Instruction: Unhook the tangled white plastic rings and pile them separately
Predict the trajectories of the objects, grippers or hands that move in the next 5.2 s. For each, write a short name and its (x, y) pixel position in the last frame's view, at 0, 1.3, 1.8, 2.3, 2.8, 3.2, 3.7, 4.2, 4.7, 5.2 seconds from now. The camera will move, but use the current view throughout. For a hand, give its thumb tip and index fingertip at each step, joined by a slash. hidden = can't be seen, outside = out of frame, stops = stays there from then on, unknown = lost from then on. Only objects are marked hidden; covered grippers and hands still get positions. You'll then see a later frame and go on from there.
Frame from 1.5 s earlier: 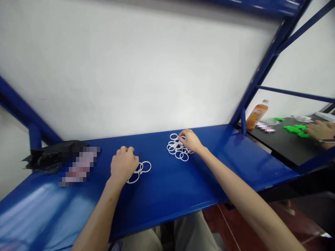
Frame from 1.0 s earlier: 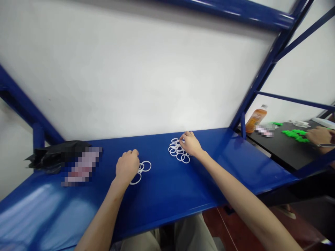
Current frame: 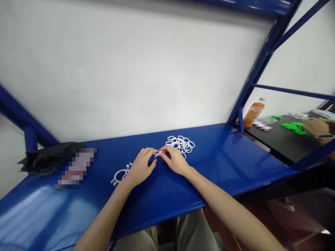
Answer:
white plastic ring: (158, 153) (162, 159) (164, 165) (162, 155) (157, 159) (172, 135) hidden hidden hidden hidden
white plastic ring: hidden hidden hidden hidden hidden (149, 159) (148, 160) (153, 161) (152, 159) (156, 156)
left hand: (154, 159)/(159, 153) (156, 155)/(158, 154) (156, 160)/(158, 164) (158, 155)/(158, 158) (155, 155)/(158, 155) (153, 154)/(153, 149) (149, 165)/(151, 153) (150, 159)/(153, 159) (152, 154)/(158, 155) (159, 160)/(160, 149)
right hand: (160, 154)/(159, 152) (161, 154)/(159, 155) (162, 160)/(159, 164) (163, 152)/(164, 154) (162, 157)/(160, 157) (176, 137)/(175, 137) (181, 136)/(179, 136) (159, 164)/(157, 161) (159, 165)/(158, 160) (162, 157)/(162, 156)

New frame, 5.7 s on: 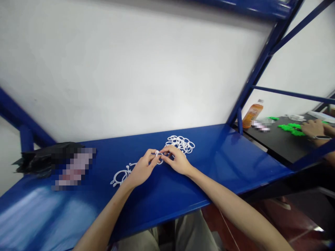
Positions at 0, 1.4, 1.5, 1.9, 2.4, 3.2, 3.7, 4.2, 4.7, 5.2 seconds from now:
white plastic ring: (159, 158) (178, 135) (183, 135) hidden hidden hidden hidden hidden hidden hidden
white plastic ring: hidden (141, 166) (141, 166) (143, 165) (150, 160) (163, 159) (162, 164) (162, 164) (161, 168) (158, 161)
left hand: (159, 155)/(160, 153) (138, 160)/(142, 154) (135, 163)/(140, 158) (141, 160)/(142, 162) (149, 155)/(149, 156) (159, 157)/(158, 155) (156, 158)/(158, 160) (157, 158)/(158, 161) (154, 160)/(156, 162) (156, 157)/(158, 157)
right hand: (162, 156)/(160, 153) (182, 138)/(182, 139) (185, 136)/(186, 138) (182, 138)/(184, 140) (168, 151)/(168, 149) (163, 155)/(167, 156) (162, 161)/(160, 159) (162, 162)/(161, 162) (160, 164)/(160, 165) (161, 158)/(162, 154)

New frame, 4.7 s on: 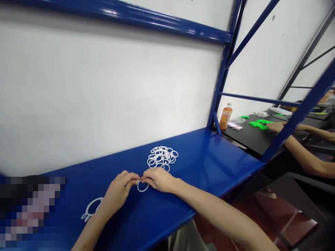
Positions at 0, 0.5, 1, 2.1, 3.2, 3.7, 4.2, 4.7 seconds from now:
white plastic ring: (143, 185) (139, 178) (159, 152) hidden hidden hidden hidden hidden
white plastic ring: hidden hidden hidden (136, 179) (141, 178) (145, 178) (168, 155) (169, 159)
left hand: (135, 177)/(138, 180) (137, 174)/(139, 173) (126, 175)/(131, 166) (134, 174)/(134, 177) (135, 174)/(138, 171) (139, 177)/(140, 177) (123, 176)/(122, 176) (124, 177)/(125, 176)
right hand: (142, 181)/(142, 182) (142, 174)/(143, 169) (158, 154)/(157, 155) (142, 182)/(137, 178) (142, 173)/(143, 175) (145, 175)/(144, 176) (169, 155)/(168, 155) (171, 159)/(169, 159)

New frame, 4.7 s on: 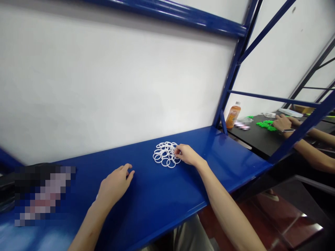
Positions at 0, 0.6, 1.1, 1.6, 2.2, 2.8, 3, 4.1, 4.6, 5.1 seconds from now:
white plastic ring: hidden (117, 195) (124, 182) (146, 169) (147, 182) (171, 151) (171, 152) hidden hidden hidden
white plastic ring: hidden hidden hidden hidden hidden (124, 181) (125, 182) (144, 173) (145, 181) (147, 175)
left hand: (132, 170)/(131, 169) (120, 170)/(121, 166) (128, 174)/(127, 177) (145, 169)/(145, 168) (144, 176)/(145, 180) (120, 178)/(125, 176) (124, 174)/(126, 176) (144, 169)/(148, 171) (143, 172)/(143, 174) (145, 168)/(145, 174)
right hand: (177, 155)/(176, 155) (176, 152)/(175, 153) (153, 171)/(153, 169) (151, 168)/(153, 167) (149, 177)/(148, 180) (172, 154)/(171, 155) (171, 153)/(170, 154) (150, 169)/(150, 171) (148, 176)/(149, 179) (149, 170)/(151, 172)

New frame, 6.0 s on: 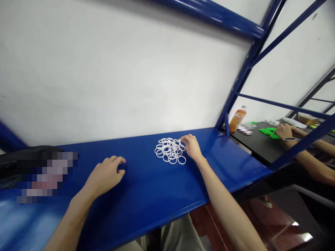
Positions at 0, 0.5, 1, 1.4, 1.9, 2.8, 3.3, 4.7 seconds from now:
white plastic ring: (121, 173) (125, 172) (133, 166) (139, 166) (145, 170) (151, 175) (149, 173) (186, 149)
left hand: (120, 168)/(125, 162) (123, 165)/(125, 168) (129, 163)/(128, 165) (136, 163)/(136, 166) (148, 164)/(146, 173) (147, 168)/(148, 170) (147, 165)/(149, 164) (141, 166)/(142, 162)
right hand: (185, 139)/(180, 140) (183, 140)/(178, 142) (189, 143)/(184, 141) (190, 140)/(186, 138) (149, 169)/(146, 168) (151, 167)/(150, 171) (150, 168)/(150, 169) (186, 147)/(188, 149)

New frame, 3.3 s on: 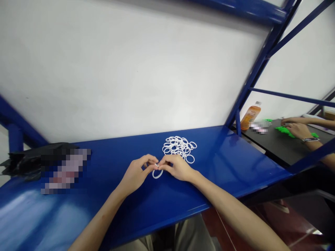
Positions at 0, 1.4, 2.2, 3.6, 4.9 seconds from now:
white plastic ring: (158, 172) (195, 148) hidden hidden hidden
left hand: (155, 164)/(157, 163) (150, 165)/(150, 161) (150, 165)/(150, 162) (154, 167)/(155, 161) (154, 168)/(155, 161)
right hand: (159, 167)/(159, 168) (194, 146)/(196, 149) (172, 148)/(176, 138) (167, 151)/(170, 141) (176, 141)/(178, 135)

